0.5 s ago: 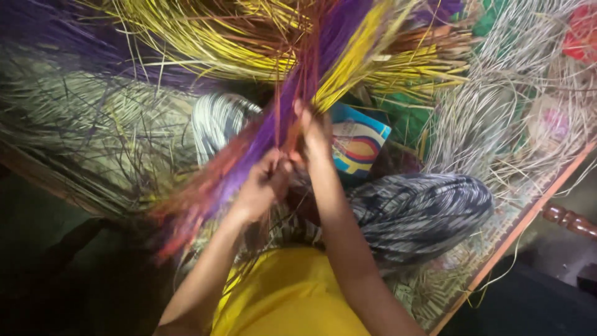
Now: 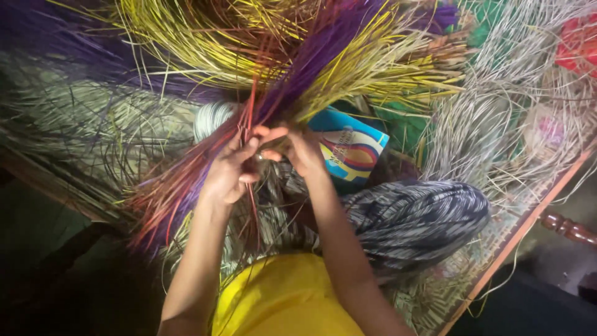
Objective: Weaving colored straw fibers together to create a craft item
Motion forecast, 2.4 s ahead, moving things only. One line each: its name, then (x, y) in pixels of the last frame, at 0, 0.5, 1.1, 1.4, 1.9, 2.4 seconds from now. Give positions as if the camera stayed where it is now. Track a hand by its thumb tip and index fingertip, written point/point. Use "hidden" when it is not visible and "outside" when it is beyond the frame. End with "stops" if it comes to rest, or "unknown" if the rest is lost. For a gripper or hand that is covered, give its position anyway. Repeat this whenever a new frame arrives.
small bunch of red-orange straw strands: (249, 131) (238, 133) (235, 138) (261, 143) (275, 148) (255, 179)
left hand: (262, 138)/(268, 129) (247, 132)/(253, 124) (246, 136)/(253, 128) (273, 149)/(278, 143) (270, 145)/(281, 162) (215, 223)/(232, 215)
right hand: (277, 121)/(279, 120) (307, 133)/(313, 128) (309, 126)/(306, 130) (308, 126)/(310, 125) (279, 152)/(276, 149) (330, 73)/(319, 92)

